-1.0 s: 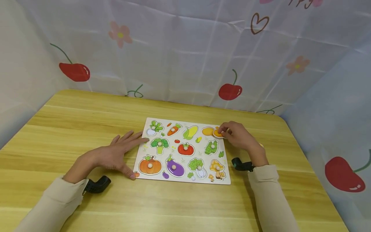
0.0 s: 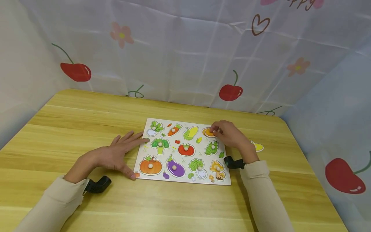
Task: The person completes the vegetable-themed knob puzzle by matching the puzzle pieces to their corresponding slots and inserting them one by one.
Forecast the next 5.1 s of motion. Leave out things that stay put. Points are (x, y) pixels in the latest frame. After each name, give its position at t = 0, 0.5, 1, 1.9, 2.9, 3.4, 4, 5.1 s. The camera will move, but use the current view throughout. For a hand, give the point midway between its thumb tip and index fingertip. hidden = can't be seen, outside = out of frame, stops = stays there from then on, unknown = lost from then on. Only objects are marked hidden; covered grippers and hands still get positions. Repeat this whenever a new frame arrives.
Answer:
right hand: (213, 133) (211, 133) (210, 133) (210, 132) (213, 129) (230, 133) (246, 141) (254, 147)

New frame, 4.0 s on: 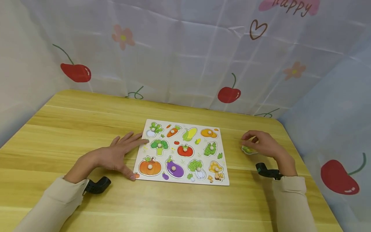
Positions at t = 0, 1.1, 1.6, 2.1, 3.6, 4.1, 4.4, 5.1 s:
yellow-green corn puzzle piece: (250, 150) (250, 149) (250, 149) (247, 147) (218, 137) (206, 135) (199, 136) (189, 135)
right hand: (244, 143) (252, 148) (251, 149) (250, 146) (223, 136) (210, 134) (202, 134) (193, 134)

